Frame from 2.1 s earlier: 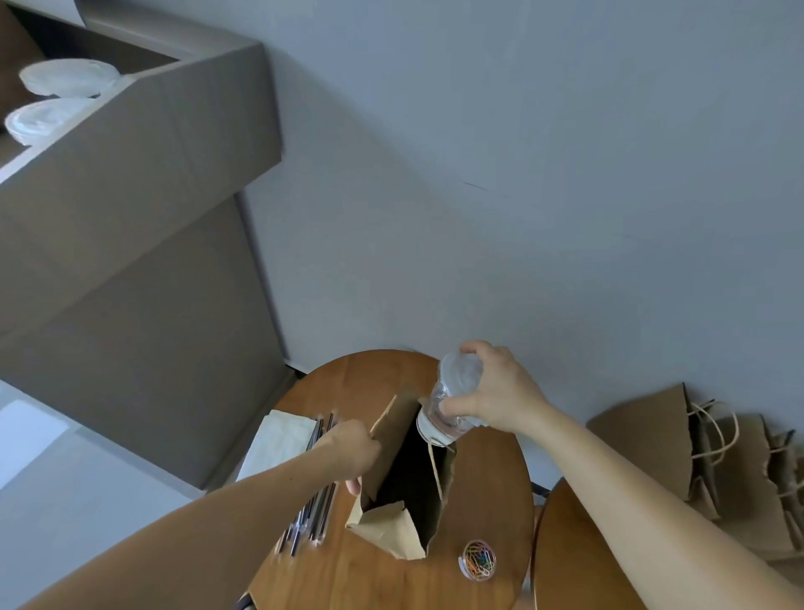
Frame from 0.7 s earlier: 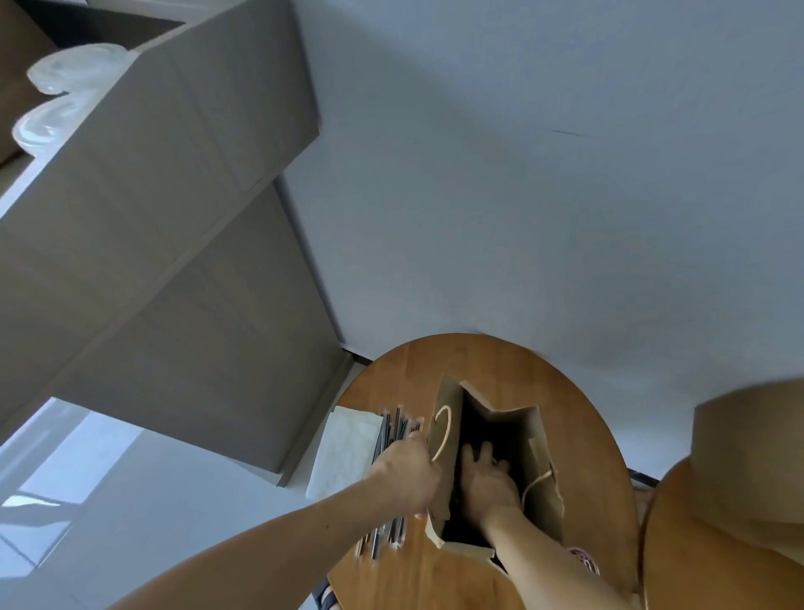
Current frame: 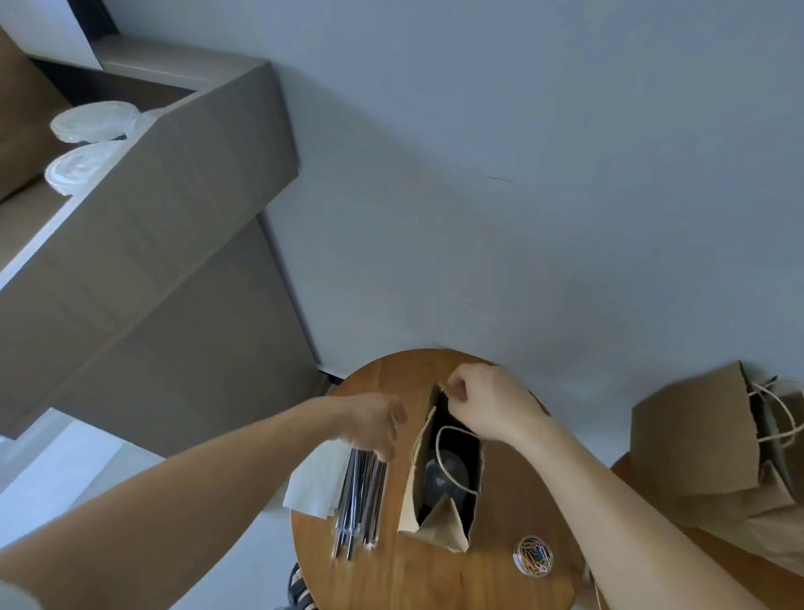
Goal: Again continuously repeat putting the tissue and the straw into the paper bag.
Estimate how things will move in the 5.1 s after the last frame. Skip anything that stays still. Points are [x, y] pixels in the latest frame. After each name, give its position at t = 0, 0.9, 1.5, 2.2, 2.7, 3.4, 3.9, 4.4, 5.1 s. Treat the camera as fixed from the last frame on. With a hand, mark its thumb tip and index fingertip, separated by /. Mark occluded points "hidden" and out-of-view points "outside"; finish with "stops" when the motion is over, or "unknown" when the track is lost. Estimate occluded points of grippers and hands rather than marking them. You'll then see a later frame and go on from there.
white folded tissue: [319, 478] [317, 455] [319, 453] [335, 448] [321, 445] [342, 407] [359, 335] [391, 329] [471, 358]
wrapped black straw: hidden hidden hidden hidden [363, 473] [349, 411] [359, 353] [393, 335] [469, 359]
left hand: [389, 456]/[402, 427] [301, 433]/[305, 432] [304, 432]/[309, 431] [332, 434]/[334, 441] [321, 433]/[323, 432] [336, 405]/[346, 399] [363, 332]/[370, 332] [402, 311]/[406, 317] [443, 468]/[422, 472]
right hand: [450, 396]/[448, 383] [325, 472]/[332, 490] [326, 470]/[332, 469] [335, 458]/[337, 459] [364, 480]/[364, 493] [343, 439]/[343, 438] [370, 351]/[393, 338] [384, 335]/[392, 327] [462, 362]/[469, 361]

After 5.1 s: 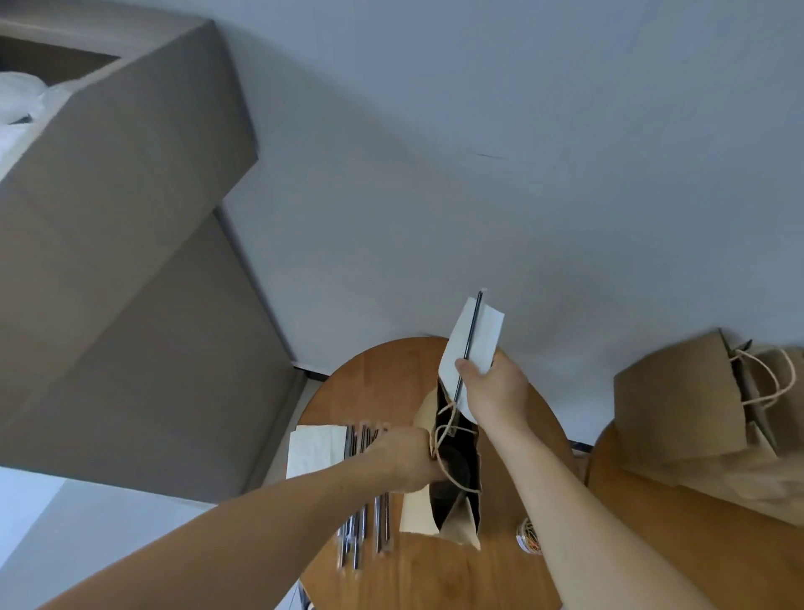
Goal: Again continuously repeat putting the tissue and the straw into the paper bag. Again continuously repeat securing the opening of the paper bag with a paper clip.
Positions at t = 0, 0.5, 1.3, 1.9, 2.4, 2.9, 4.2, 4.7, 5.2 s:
brown paper bag with handles: [442, 480] [460, 487] [456, 458] [446, 472] [453, 467] [467, 472] [487, 454] stops
white folded tissue: [471, 352] [449, 425] [435, 467] [445, 469] hidden hidden hidden hidden hidden
wrapped black straw: [467, 352] [450, 421] [433, 464] hidden hidden hidden hidden hidden hidden
left hand: [449, 469]/[426, 474] [415, 455]/[420, 474] [401, 453]/[400, 475] [435, 470]/[429, 446] [468, 491]/[443, 487] [455, 439]/[440, 460] [460, 421]/[459, 432] [460, 425]/[459, 432] [460, 428]/[461, 432]
right hand: [461, 357]/[467, 354] [452, 441]/[456, 435] [432, 457]/[435, 454] [497, 389]/[497, 384] [470, 441]/[461, 462] [497, 430]/[497, 424] [543, 535]/[540, 546] [534, 532]/[540, 546] [533, 532]/[537, 546]

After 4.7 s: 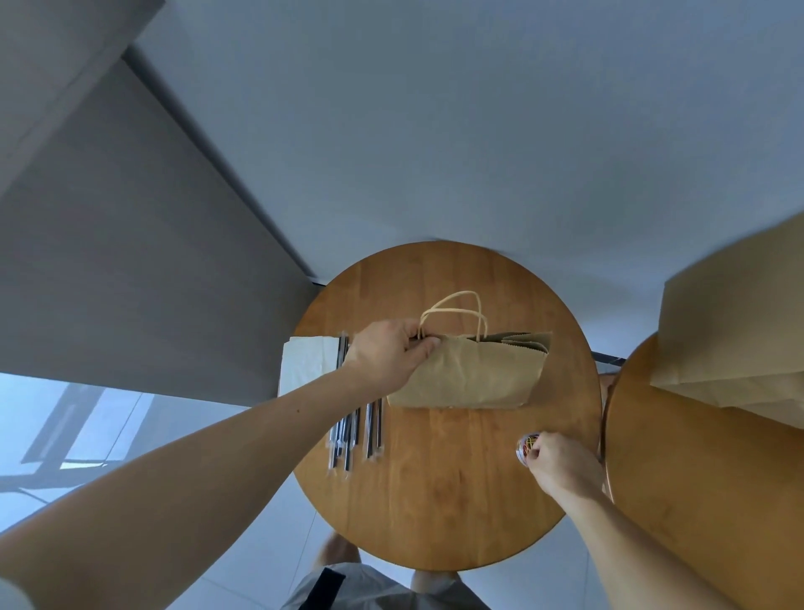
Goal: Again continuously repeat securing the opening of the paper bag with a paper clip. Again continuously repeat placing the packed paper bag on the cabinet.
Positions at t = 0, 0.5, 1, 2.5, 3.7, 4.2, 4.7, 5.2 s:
brown paper bag with handles: [470, 370] [471, 374] [468, 374] [454, 372] [453, 365] [449, 367] [457, 370] [424, 357]
red paper clip: hidden hidden [537, 451] [444, 331] [450, 324] [450, 335] [453, 341] [415, 288]
left hand: [434, 334]/[436, 342] [433, 337]/[438, 342] [435, 338]/[437, 340] [440, 326]/[441, 332] [441, 317]/[444, 327] [433, 325]/[440, 324] [392, 367]/[400, 348] [350, 330]/[357, 319]
right hand: [532, 448]/[537, 462] [531, 448]/[535, 462] [535, 462]/[538, 462] [449, 336]/[436, 325] [454, 324]/[454, 319] [471, 333]/[470, 330] [521, 358]/[519, 349] [515, 301]/[507, 305]

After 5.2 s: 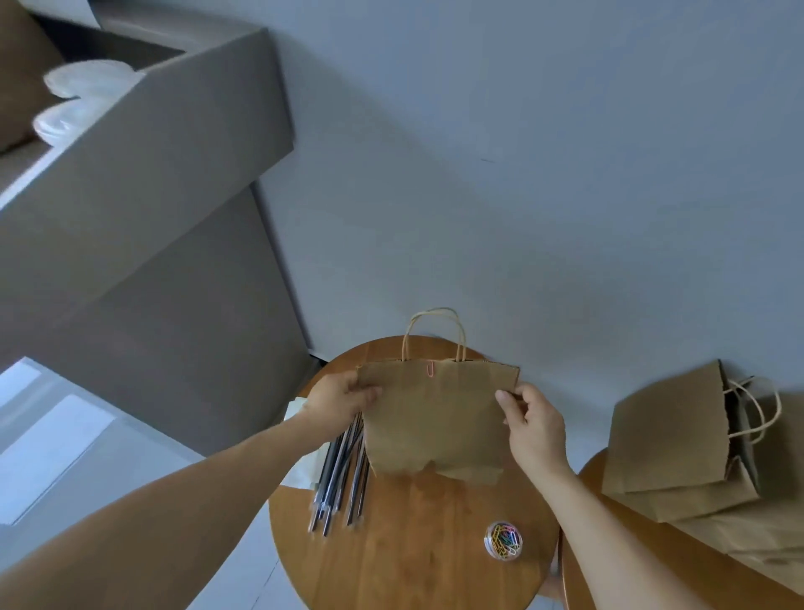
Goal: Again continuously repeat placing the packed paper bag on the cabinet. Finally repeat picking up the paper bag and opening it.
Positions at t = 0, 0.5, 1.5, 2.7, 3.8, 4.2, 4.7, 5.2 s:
brown paper bag with handles: [436, 419] [310, 326] outside outside outside stops
red paper clip: [431, 369] [283, 218] outside outside hidden hidden hidden hidden
brown paper bag with handles: [676, 438] [676, 438] [676, 438] [676, 438] [676, 438] [676, 438] [676, 438] [690, 445]
left hand: [377, 391]/[383, 384] [168, 274]/[181, 289] outside outside [91, 112]/[108, 79] [476, 332]/[486, 267] [633, 419]/[628, 371] [652, 417]/[638, 387]
right hand: [504, 389]/[498, 392] [404, 256]/[412, 264] outside outside [159, 127]/[220, 102] [533, 383]/[572, 351] [745, 530]/[754, 571] [749, 462]/[784, 506]

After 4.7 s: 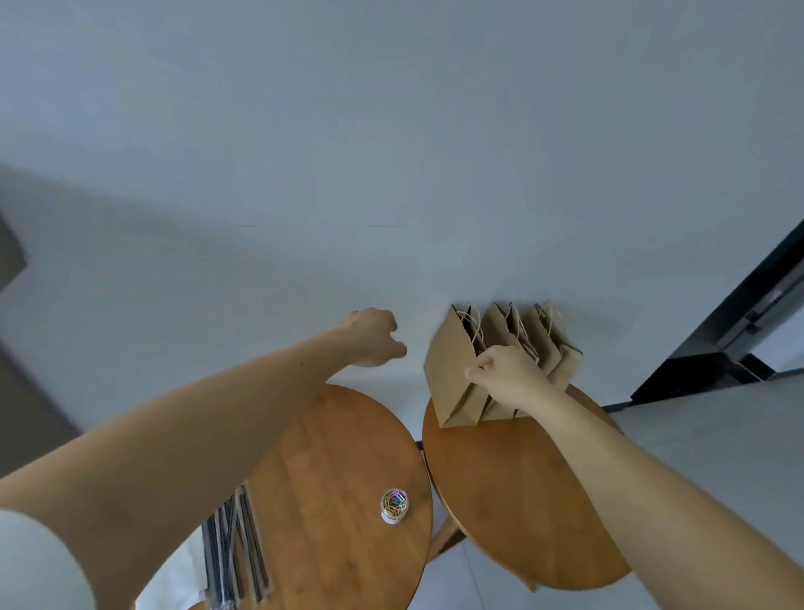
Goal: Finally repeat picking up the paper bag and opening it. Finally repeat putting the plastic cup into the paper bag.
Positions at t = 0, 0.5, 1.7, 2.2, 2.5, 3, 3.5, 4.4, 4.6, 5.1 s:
brown paper bag with handles: [455, 367] [465, 351] [294, 424] [273, 438] [279, 430] [291, 419] [266, 410] stops
left hand: [401, 344]/[391, 322] [422, 347]/[412, 336] [283, 417]/[273, 406] [292, 466]/[276, 440] [309, 447]/[283, 451] [230, 458]/[228, 478] [291, 476]/[267, 463] outside outside outside
right hand: [468, 369]/[481, 387] [477, 348]/[498, 360] [315, 416]/[325, 417] [297, 451]/[318, 449] [313, 447]/[313, 441] [361, 431]/[367, 432] [324, 449]/[335, 423] [67, 271]/[66, 254] outside outside

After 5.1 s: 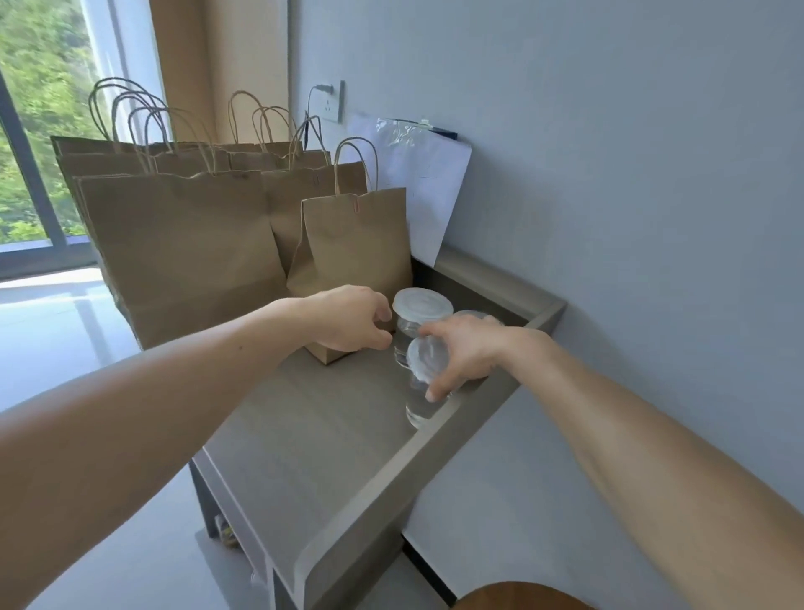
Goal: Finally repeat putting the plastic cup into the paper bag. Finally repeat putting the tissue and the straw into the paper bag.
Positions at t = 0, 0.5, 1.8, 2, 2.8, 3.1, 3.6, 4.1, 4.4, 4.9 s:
clear lidded plastic cup: [428, 376] [441, 326] outside outside outside outside outside outside outside hidden
left hand: [388, 336]/[386, 316] [394, 310]/[392, 289] outside outside outside outside outside outside outside outside
right hand: [425, 400]/[417, 332] [438, 336]/[451, 270] outside outside outside outside outside outside outside outside

